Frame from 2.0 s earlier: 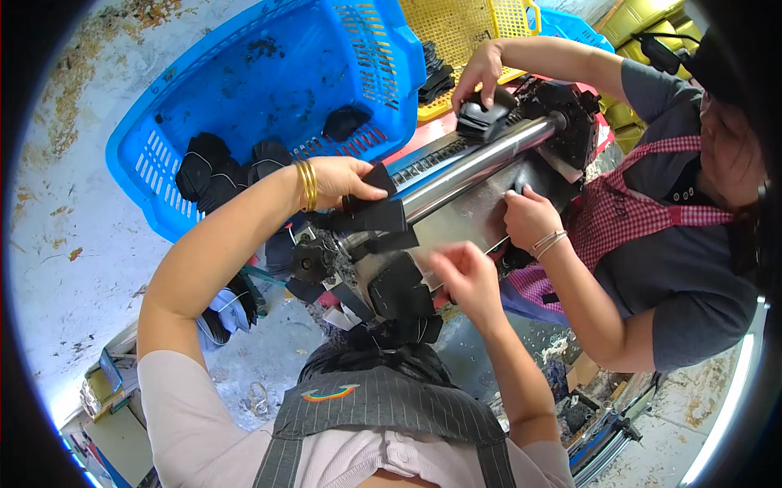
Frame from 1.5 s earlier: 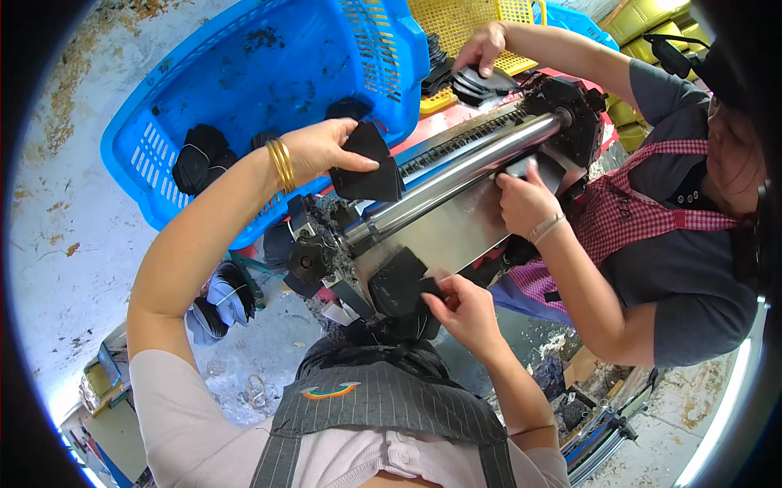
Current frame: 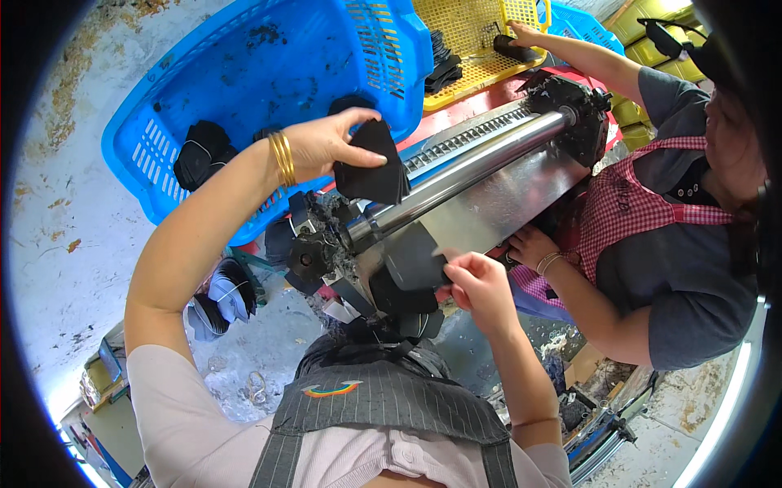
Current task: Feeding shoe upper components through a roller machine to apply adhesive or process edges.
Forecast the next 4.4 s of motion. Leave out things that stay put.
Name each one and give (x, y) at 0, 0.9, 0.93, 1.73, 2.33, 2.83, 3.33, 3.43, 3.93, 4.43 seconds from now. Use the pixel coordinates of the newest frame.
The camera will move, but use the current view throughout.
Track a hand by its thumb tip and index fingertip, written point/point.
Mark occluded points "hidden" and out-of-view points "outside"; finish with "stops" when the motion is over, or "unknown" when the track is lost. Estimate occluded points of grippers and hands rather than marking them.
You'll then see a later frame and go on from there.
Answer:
stack of black shoe pieces: (370, 167) (361, 182) (360, 182) (354, 158) (355, 158) (363, 184) (370, 193) (364, 186) (369, 187) (359, 173)
left hand: (384, 159)/(390, 145) (373, 174)/(378, 171) (372, 169)/(377, 163) (366, 151)/(369, 139) (368, 151)/(372, 141) (376, 171)/(380, 168) (382, 179)/(385, 179) (378, 172)/(381, 170) (382, 174)/(384, 174) (372, 161)/(379, 158)
right hand: (449, 268)/(447, 274) (414, 292)/(430, 289) (419, 292)/(433, 289) (440, 287)/(445, 289) (435, 292)/(442, 291) (420, 299)/(437, 294) (423, 261)/(436, 262) (419, 294)/(439, 289) (422, 258)/(434, 260) (429, 258)/(427, 263)

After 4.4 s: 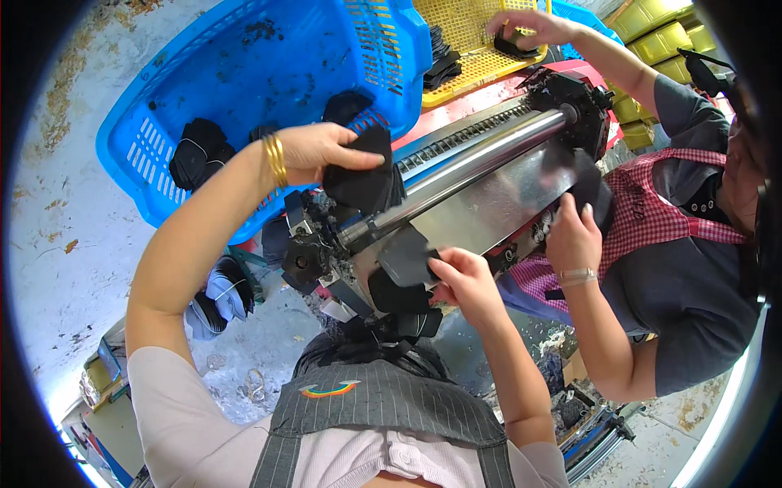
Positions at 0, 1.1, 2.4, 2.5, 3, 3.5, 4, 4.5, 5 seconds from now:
stack of black shoe pieces: (363, 173) (374, 188) (357, 166) (367, 180) (358, 159) (371, 192) (373, 188) (324, 100) (352, 93)
black shoe piece: hidden hidden (421, 272) (410, 261) hidden hidden hidden hidden hidden
black shoe piece: hidden hidden hidden hidden hidden (398, 282) (403, 248) hidden hidden
left hand: (377, 161)/(384, 157) (387, 170)/(391, 174) (372, 146)/(378, 145) (377, 163)/(383, 166) (374, 144)/(377, 142) (382, 173)/(387, 175) (385, 165)/(390, 174) (324, 83)/(325, 87) (340, 100)/(356, 89)
right hand: (434, 261)/(431, 266) (432, 257)/(427, 270) (446, 287)/(440, 286) (437, 272)/(429, 274) (436, 297)/(444, 287) (430, 282)/(439, 278) (437, 263)/(432, 257) (462, 288)/(487, 273) (462, 298)/(477, 291)

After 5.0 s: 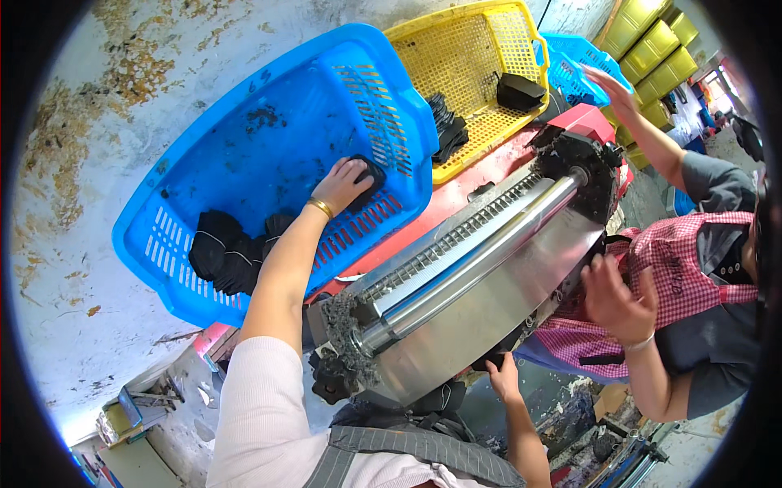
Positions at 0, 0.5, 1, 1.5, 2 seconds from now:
stack of black shoe pieces: (363, 179) (354, 195) stops
thick stack of black shoe pieces: (491, 359) (491, 385) (426, 375) stops
black shoe piece: hidden hidden hidden (434, 357) (413, 324)
left hand: (352, 185)/(366, 173) (338, 189)/(325, 149) (325, 211)/(304, 220) (380, 253)/(362, 256) (406, 290)/(400, 281)
right hand: (486, 365)/(500, 356) (498, 401)/(508, 380) (462, 377)/(467, 368) (471, 381)/(468, 367) (450, 353)/(456, 339)

